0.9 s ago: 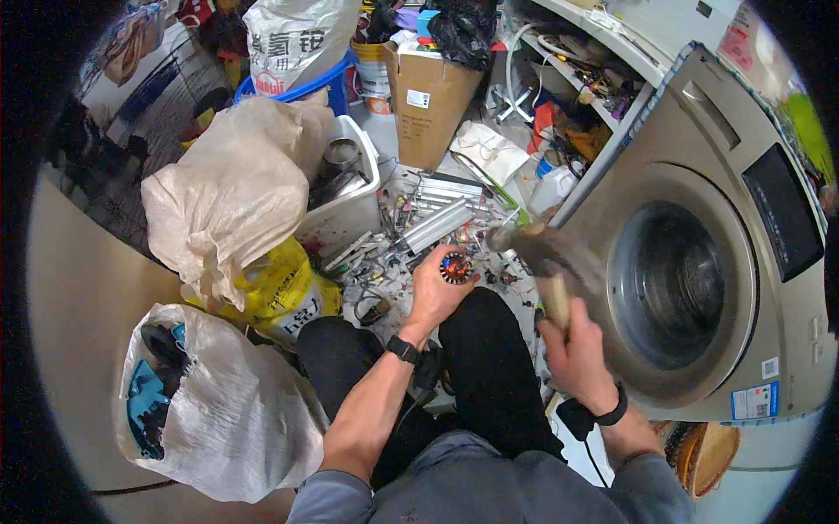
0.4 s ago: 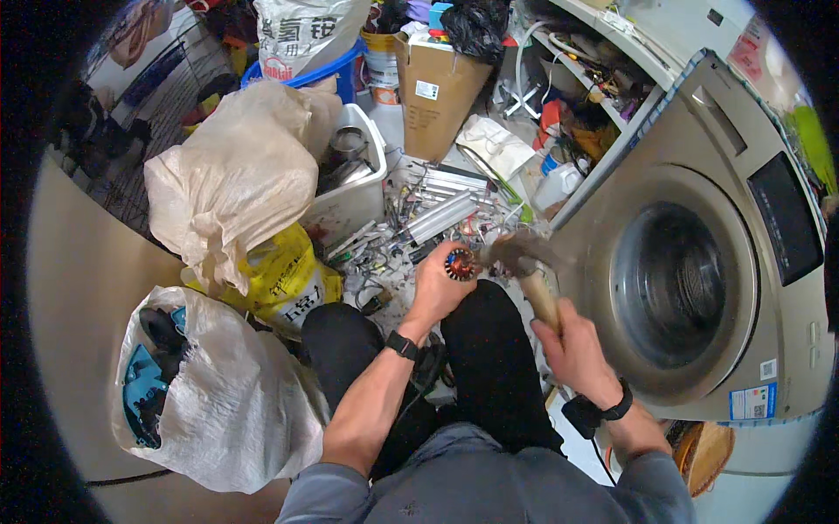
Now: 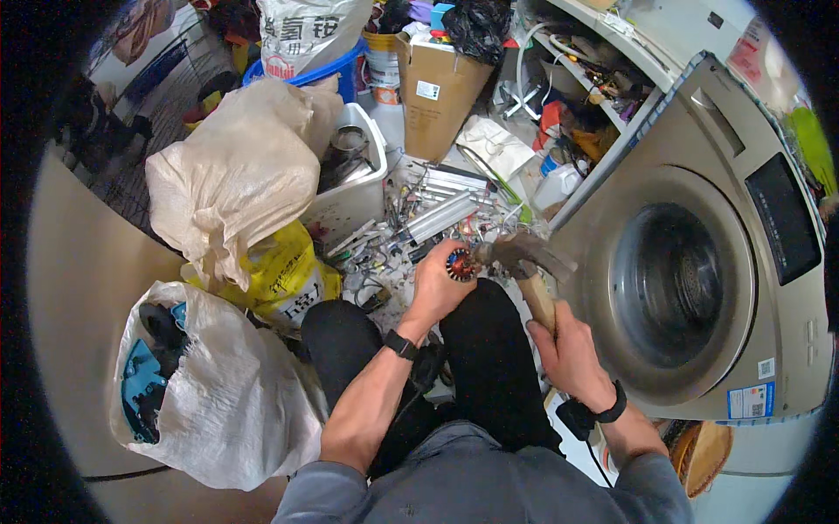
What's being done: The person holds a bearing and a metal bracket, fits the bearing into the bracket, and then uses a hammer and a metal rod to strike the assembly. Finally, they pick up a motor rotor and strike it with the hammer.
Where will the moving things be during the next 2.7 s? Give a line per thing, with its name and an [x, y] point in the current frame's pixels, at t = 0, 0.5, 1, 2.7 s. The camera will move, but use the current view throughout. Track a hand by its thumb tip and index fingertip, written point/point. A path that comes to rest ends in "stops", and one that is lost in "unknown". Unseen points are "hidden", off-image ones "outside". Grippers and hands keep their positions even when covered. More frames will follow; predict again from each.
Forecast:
wooden-handled claw hammer: [530, 279] [532, 279] [557, 263] [529, 279]
right hand: [529, 327]/[544, 317] [539, 329]/[549, 315] [555, 318]/[569, 308] [553, 327]/[559, 320]

